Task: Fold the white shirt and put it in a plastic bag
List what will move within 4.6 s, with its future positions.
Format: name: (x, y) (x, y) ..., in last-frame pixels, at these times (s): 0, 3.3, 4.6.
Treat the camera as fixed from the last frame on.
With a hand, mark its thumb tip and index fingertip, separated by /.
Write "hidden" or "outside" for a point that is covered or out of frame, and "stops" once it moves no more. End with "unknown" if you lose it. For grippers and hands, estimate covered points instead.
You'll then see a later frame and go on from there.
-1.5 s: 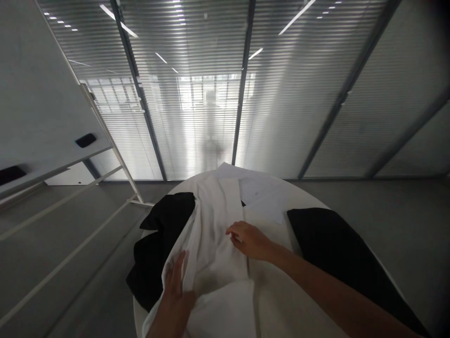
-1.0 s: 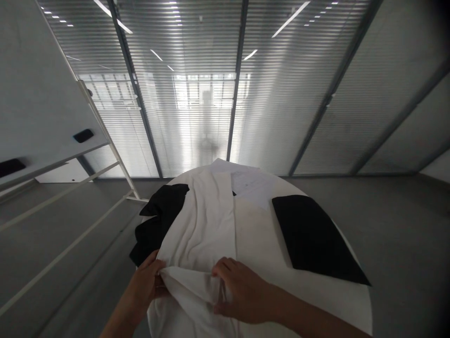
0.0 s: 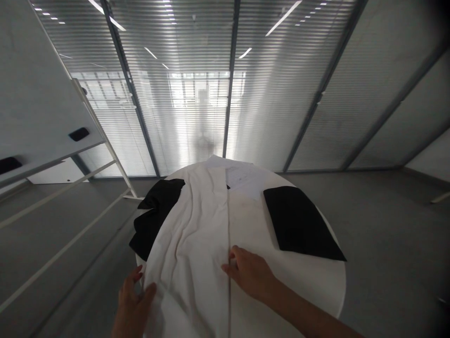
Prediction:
white shirt: (193, 255) (223, 208) (225, 210)
left hand: (154, 279)/(144, 269) (209, 149)/(209, 148) (212, 166)/(213, 162)
right hand: (226, 267)/(231, 264) (254, 146)/(251, 142) (250, 166)/(249, 163)

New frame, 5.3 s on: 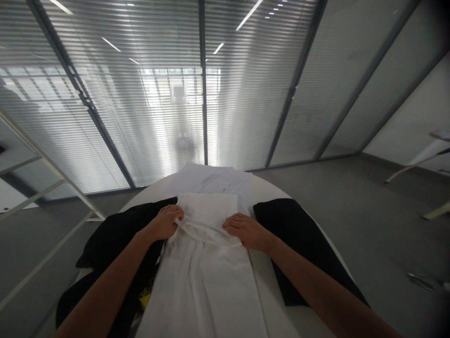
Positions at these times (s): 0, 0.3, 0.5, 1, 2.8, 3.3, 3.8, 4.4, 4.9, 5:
white shirt: (205, 266) (205, 266) (206, 267) (205, 271) (206, 259) (205, 259) (206, 257) (205, 259) (205, 285) (206, 290)
left hand: (174, 223)/(182, 222) (176, 221)/(182, 221) (177, 220)/(184, 220) (181, 210)/(181, 214) (191, 192)/(190, 189) (187, 193)/(182, 190) (191, 196)/(187, 197) (185, 196)/(188, 187) (170, 232)/(176, 225) (167, 244)/(174, 243)
right hand: (234, 234)/(226, 233) (235, 224)/(231, 227) (243, 218)/(238, 221) (230, 242)/(227, 240) (239, 195)/(237, 196) (236, 201)/(239, 200) (231, 197)/(233, 198) (237, 193)/(238, 189) (245, 247)/(241, 242) (247, 261)/(239, 263)

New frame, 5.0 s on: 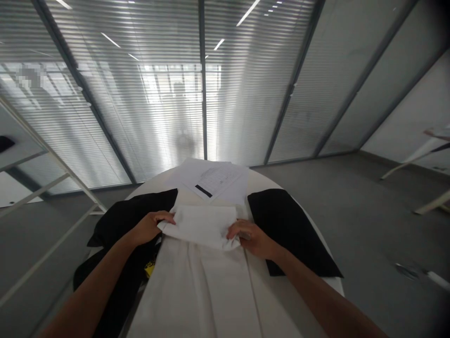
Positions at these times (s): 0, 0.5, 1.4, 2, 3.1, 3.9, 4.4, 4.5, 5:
white shirt: (202, 265) (199, 270) (204, 268) (205, 269) (212, 285) (213, 292) stops
left hand: (168, 226)/(175, 225) (161, 235)/(174, 237) unknown
right hand: (238, 239)/(231, 241) (246, 243)/(233, 249) (226, 220)/(235, 206) (231, 223)/(230, 212) (281, 317)/(267, 318) (219, 272)/(218, 248) (239, 280)/(240, 253) (232, 305)/(228, 269) (257, 285)/(256, 258)

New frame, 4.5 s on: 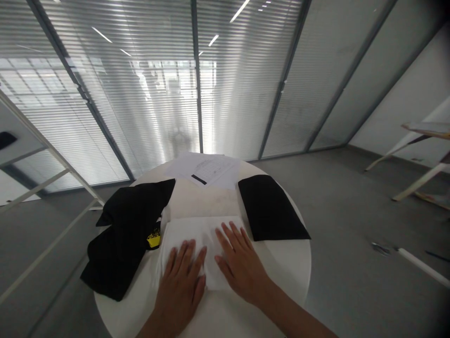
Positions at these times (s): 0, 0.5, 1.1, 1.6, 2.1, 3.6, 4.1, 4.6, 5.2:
white shirt: (208, 253) (208, 253) (209, 264) (207, 217) (202, 217) (210, 234) (212, 234) (210, 233) (206, 231)
left hand: (198, 275)/(204, 250) (171, 260)/(170, 247) (173, 239)/(176, 234) (180, 201)/(180, 196) (184, 218)/(179, 207) (185, 211)/(186, 216) (195, 202)/(191, 208) (190, 204)/(190, 201) (188, 204)/(187, 198)
right hand: (221, 257)/(218, 232) (242, 245)/(242, 227) (233, 227)/(230, 223) (233, 197)/(232, 190) (213, 223)/(213, 204) (230, 226)/(234, 232) unknown

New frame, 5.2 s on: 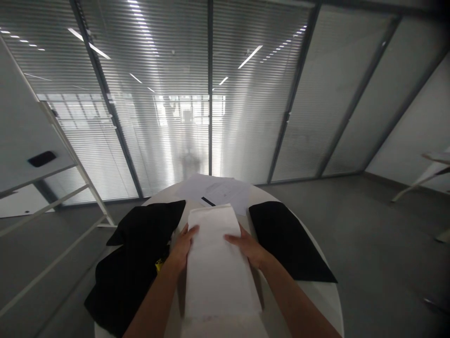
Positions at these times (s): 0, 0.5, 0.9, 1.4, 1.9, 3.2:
white shirt: (217, 260) (228, 250) (286, 223) (290, 237) stops
left hand: (199, 228)/(198, 221) (195, 225)/(203, 223) (197, 230)/(206, 227) (204, 234)/(206, 232) (206, 237)/(208, 235) (144, 246)/(143, 242)
right hand: (228, 236)/(225, 222) (238, 229)/(237, 219) (288, 207)/(284, 203) (299, 207)/(307, 199) (283, 215)/(282, 208) (224, 252)/(221, 242)

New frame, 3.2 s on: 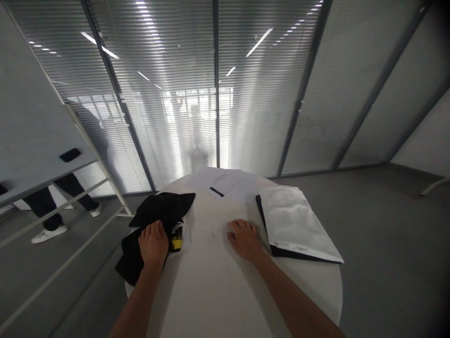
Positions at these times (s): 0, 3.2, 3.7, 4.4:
black shirt with white print: (155, 232) (184, 247) (182, 254) (194, 255)
left hand: (161, 225)/(160, 222) (163, 105)/(161, 113) (169, 127)/(182, 129) (156, 159)/(166, 158)
right hand: (231, 233)/(229, 225) (263, 184)/(227, 228) (190, 211)/(197, 171) (222, 159)/(220, 160)

